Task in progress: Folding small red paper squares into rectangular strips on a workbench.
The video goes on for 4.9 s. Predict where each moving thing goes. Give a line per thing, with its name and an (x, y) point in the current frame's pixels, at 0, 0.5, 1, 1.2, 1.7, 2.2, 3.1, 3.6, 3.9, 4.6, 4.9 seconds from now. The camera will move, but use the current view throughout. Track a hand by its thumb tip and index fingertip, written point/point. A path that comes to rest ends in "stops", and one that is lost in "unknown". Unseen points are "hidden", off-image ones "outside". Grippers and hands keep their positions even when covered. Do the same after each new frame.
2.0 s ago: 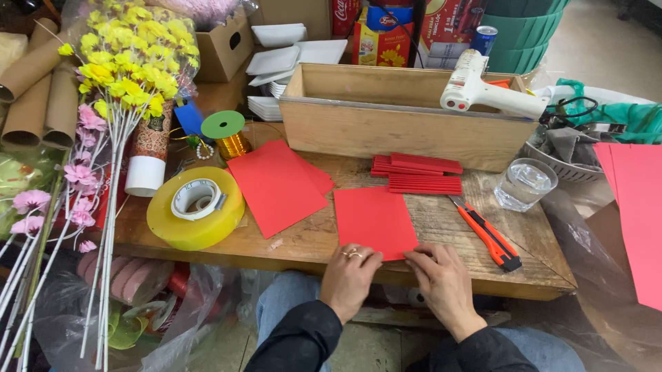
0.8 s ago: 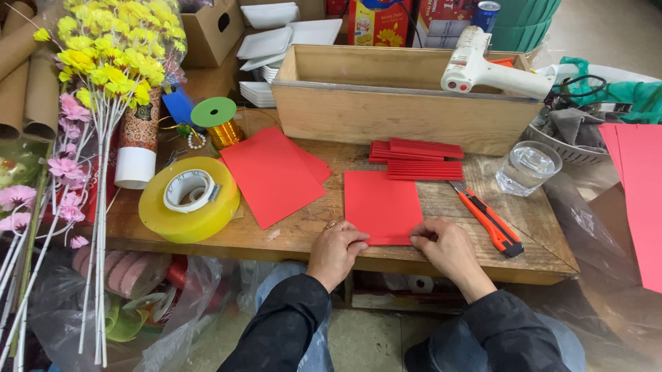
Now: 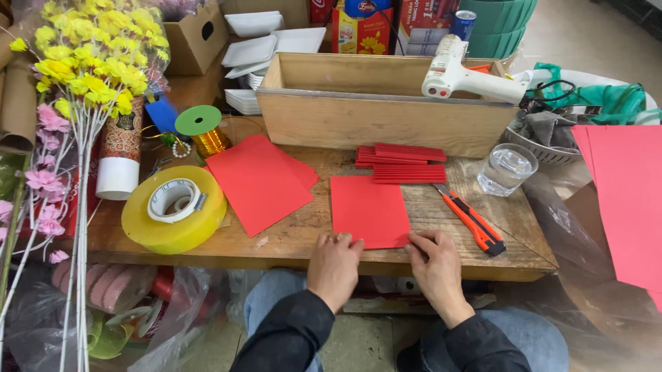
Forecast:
red paper sheet with pleated edge: (369, 212) (367, 210) (368, 209) (367, 210) (367, 209) (368, 208) (370, 207) (369, 207) (345, 225) (346, 234) (366, 222)
left hand: (350, 261)/(359, 249) (399, 290)/(382, 243) (399, 288)/(381, 241) (398, 289)/(380, 242) (388, 294)/(381, 240) (391, 291)/(381, 238) (391, 297)/(380, 239) (352, 294)/(324, 249) (333, 272)/(340, 274) (366, 265)/(367, 235) (355, 262)/(361, 246)
right hand: (408, 246)/(409, 234) (414, 239)/(409, 231) (414, 237)/(415, 230) (421, 232)/(418, 228) (396, 271)/(386, 236) (407, 261)/(407, 233) (395, 272)/(394, 237) (399, 273)/(407, 236) (388, 286)/(383, 254) (395, 277)/(388, 260) (409, 258)/(404, 247)

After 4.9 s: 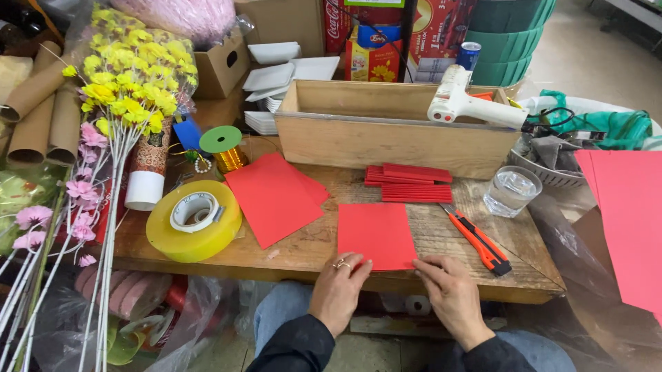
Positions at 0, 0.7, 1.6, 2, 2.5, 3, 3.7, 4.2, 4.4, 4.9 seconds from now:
left hand: (364, 275)/(370, 260) (360, 261)/(363, 263) (366, 263)/(367, 258) (388, 282)/(375, 256) (408, 299)/(384, 256) (405, 302)/(383, 257) (400, 305)/(385, 254) (403, 306)/(385, 253) (403, 307)/(386, 253) (405, 310)/(390, 256)
right hand: (417, 274)/(412, 263) (405, 267)/(405, 264) (407, 259)/(408, 255) (408, 260)/(409, 258) (408, 258)/(410, 255) (437, 244)/(431, 238) (400, 278)/(393, 254) (431, 274)/(426, 249) (409, 277)/(407, 249) (404, 277)/(399, 252)

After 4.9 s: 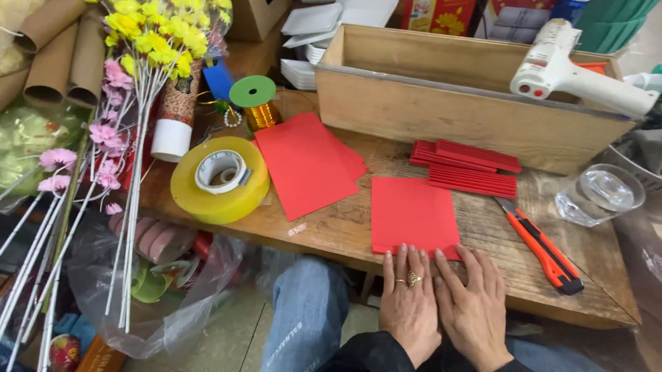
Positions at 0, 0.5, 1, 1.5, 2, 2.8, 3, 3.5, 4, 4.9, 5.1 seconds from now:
red paper sheet with pleated edge: (414, 217) (412, 220) (393, 256) (438, 258) (435, 268) (407, 255) (428, 264) (429, 255) (422, 228) stops
left hand: (433, 314)/(426, 254) (389, 304)/(365, 253) (386, 278)/(391, 279) (377, 288)/(380, 291) (397, 305)/(400, 294) (385, 287)/(384, 291) (404, 293)/(404, 285) (408, 284)/(418, 274) (401, 260)/(416, 255) (409, 256)/(410, 255) (410, 257)/(411, 256)
right hand: (440, 282)/(438, 254) (435, 287)/(437, 257) (432, 327)/(433, 302) (456, 329)/(449, 330) (454, 328)/(451, 333) (460, 325)/(467, 303) (462, 321)/(479, 293) (477, 302)/(484, 277) (445, 270)/(447, 268) (452, 259)/(455, 253) (451, 259)/(453, 254)

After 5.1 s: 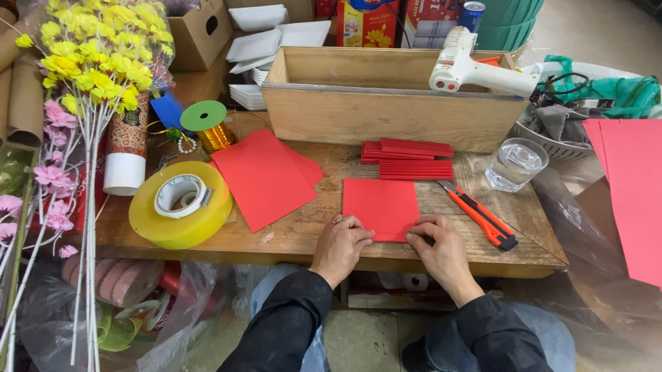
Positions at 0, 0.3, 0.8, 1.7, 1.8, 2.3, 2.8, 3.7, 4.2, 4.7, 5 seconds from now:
red paper sheet with pleated edge: (381, 210) (381, 209) (378, 208) (377, 207) (377, 208) (378, 208) (378, 209) (338, 202) (412, 235) (402, 292) (398, 304)
left hand: (372, 242)/(373, 240) (394, 260)/(377, 231) (402, 273)/(378, 231) (391, 278)/(379, 232) (392, 277)/(379, 232) (415, 289)/(393, 232) (359, 279)/(337, 230) (343, 248)/(344, 237) (364, 266)/(372, 239) (388, 286)/(392, 270) (370, 301)/(364, 286)
right hand: (407, 236)/(408, 231) (410, 237)/(409, 233) (409, 237)/(409, 231) (391, 258)/(386, 233) (393, 258)/(389, 233) (424, 258)/(420, 234) (425, 256)/(421, 234) (405, 277)/(406, 248) (401, 277)/(397, 257) (414, 287)/(411, 274) (469, 280)/(468, 267)

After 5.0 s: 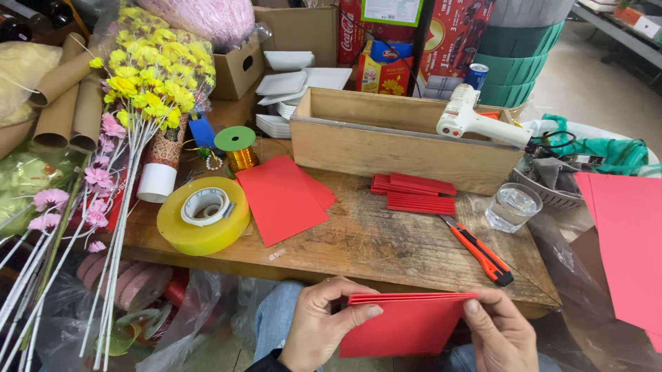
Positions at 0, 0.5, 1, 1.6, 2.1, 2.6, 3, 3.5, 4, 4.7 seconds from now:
red paper sheet with pleated edge: (403, 320) (395, 322) (395, 335) (401, 343) (409, 309) (383, 241) stops
left hand: (380, 310)/(375, 296) (393, 316)/(391, 311) (376, 299)/(373, 303) (376, 311)/(370, 303) (392, 289)/(390, 282) (375, 268)/(374, 270) (372, 265)/(377, 262) (376, 267)/(377, 266) (375, 268)/(377, 266) (409, 300)/(389, 258)
right hand: (470, 306)/(469, 294) (427, 318)/(422, 310) (428, 332)/(429, 301) (439, 327)/(436, 321) (443, 304)/(439, 291) (399, 277)/(398, 268) (398, 271)/(398, 269) (407, 266)/(406, 261) stops

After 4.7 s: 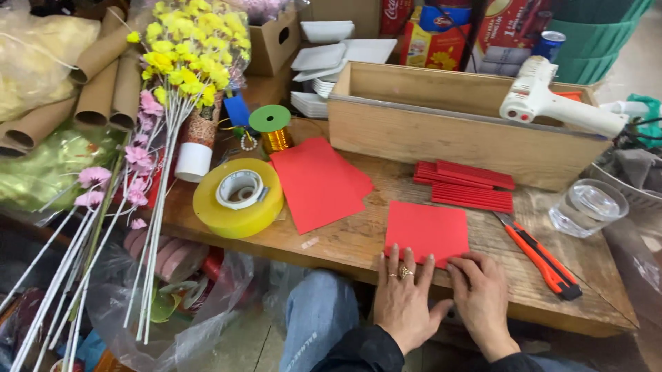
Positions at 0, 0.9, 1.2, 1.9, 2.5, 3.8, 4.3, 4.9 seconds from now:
left hand: (450, 304)/(430, 255) (446, 310)/(435, 256) (448, 314)/(443, 258) (448, 310)/(441, 257) (431, 298)/(436, 256) (418, 298)/(416, 255) (401, 303)/(367, 270) (402, 270)/(405, 249)
right hand: (450, 268)/(450, 260) (471, 266)/(467, 256) (470, 269)/(466, 259) (450, 263)/(441, 241) (445, 259)/(438, 240) (463, 263)/(456, 237) (460, 265)/(454, 238) (477, 300)/(485, 272)

